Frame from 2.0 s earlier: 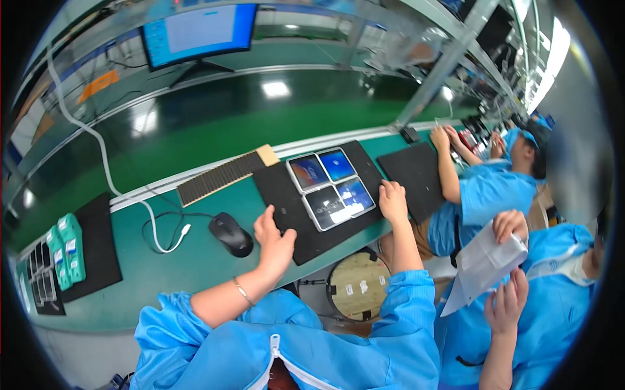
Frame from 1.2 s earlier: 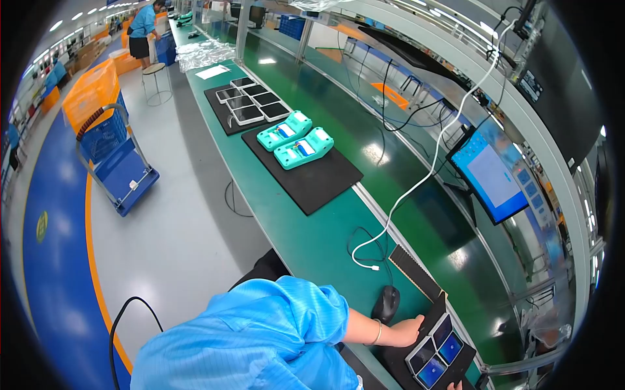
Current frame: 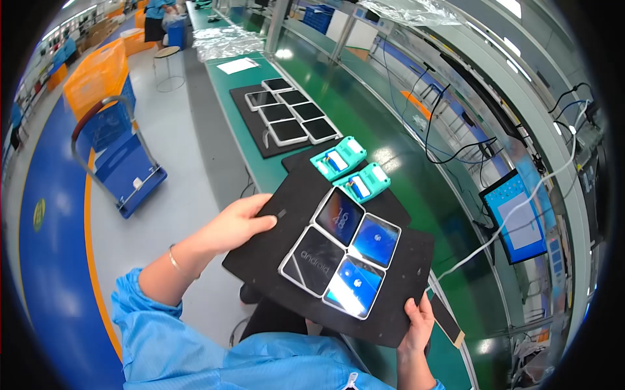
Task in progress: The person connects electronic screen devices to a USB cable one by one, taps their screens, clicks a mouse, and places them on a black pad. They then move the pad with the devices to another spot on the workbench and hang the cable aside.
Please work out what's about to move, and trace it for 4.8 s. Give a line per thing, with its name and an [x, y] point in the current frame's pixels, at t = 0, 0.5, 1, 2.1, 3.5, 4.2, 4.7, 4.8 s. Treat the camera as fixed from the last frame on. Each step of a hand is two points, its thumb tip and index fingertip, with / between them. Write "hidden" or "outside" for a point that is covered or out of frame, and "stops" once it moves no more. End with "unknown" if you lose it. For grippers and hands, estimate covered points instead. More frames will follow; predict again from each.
black pad with four lit screen devices: [334, 255] [316, 149] [286, 112] [283, 116] [289, 103] [284, 103] [286, 98] [286, 97]
dark screen device with white frame: hidden hidden hidden [276, 73] [321, 131] [314, 127] [315, 111] [315, 111]
left hand: [273, 223]/[285, 206] [267, 140]/[275, 136] [238, 97]/[247, 95] [261, 73]/[288, 70] [307, 79]/[316, 71] [262, 81]/[263, 84] stops
right hand: [410, 301]/[414, 282] [380, 228]/[385, 222] [321, 171]/[334, 167] [301, 154]/[316, 159] [311, 146]/[316, 146] [311, 145]/[312, 146] [320, 126]/[326, 128] [319, 126]/[324, 127]

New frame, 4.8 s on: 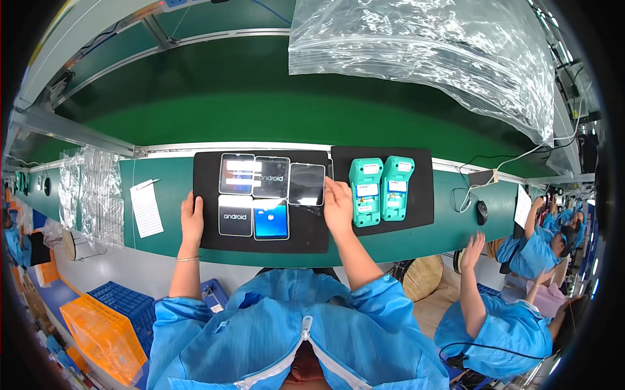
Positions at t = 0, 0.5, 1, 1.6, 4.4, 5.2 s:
black pad with four lit screen devices: [261, 202] [266, 202] [264, 199] [264, 203] [275, 201] [275, 201]

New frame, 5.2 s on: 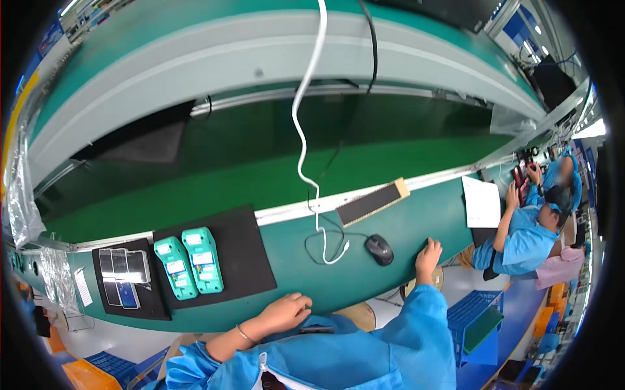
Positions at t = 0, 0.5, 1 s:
white USB cable: [302, 146] [318, 194] [330, 235]
left hand: [308, 313]/[309, 306] [336, 266]/[326, 256] [327, 311]/[320, 308]

